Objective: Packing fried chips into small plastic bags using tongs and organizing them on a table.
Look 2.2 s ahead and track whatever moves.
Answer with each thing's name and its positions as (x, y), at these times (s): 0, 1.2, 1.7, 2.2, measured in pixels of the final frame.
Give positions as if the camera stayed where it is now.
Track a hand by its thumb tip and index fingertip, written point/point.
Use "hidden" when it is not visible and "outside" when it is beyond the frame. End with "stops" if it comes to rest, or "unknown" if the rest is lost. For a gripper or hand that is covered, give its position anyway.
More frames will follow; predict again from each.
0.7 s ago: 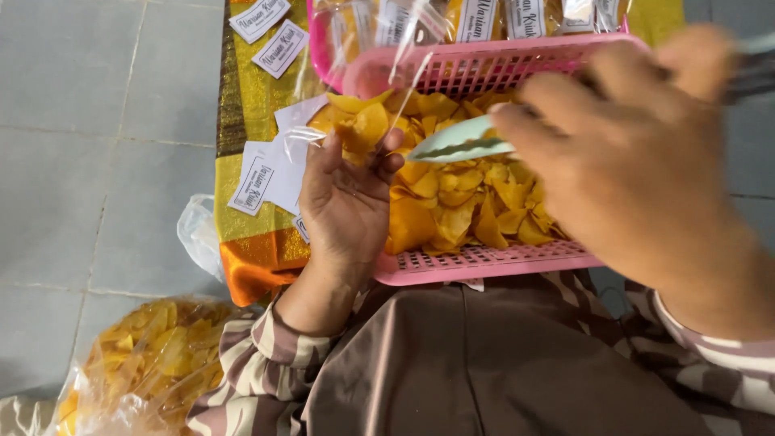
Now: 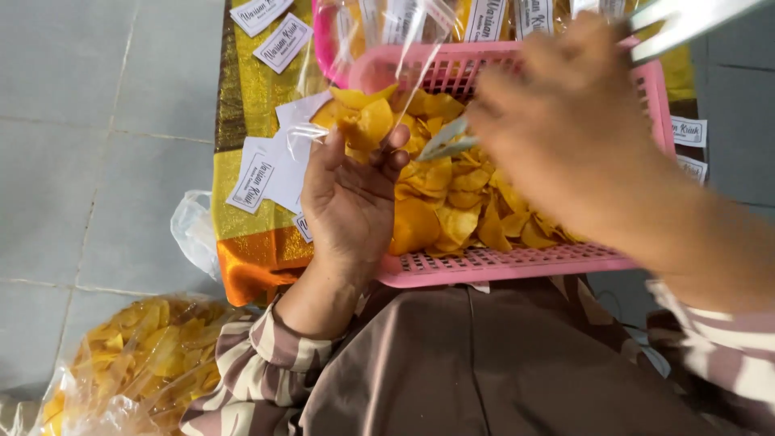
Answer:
mint green tongs: (569, 85) (614, 168) (607, 178) (623, 135)
left hand: (330, 137)/(352, 120) (315, 134)/(356, 103) (319, 135)/(354, 105) (318, 134)/(353, 109)
right hand: (493, 103)/(493, 101) (616, 166)/(595, 150) (607, 179)/(583, 165) (540, 170)/(537, 162)

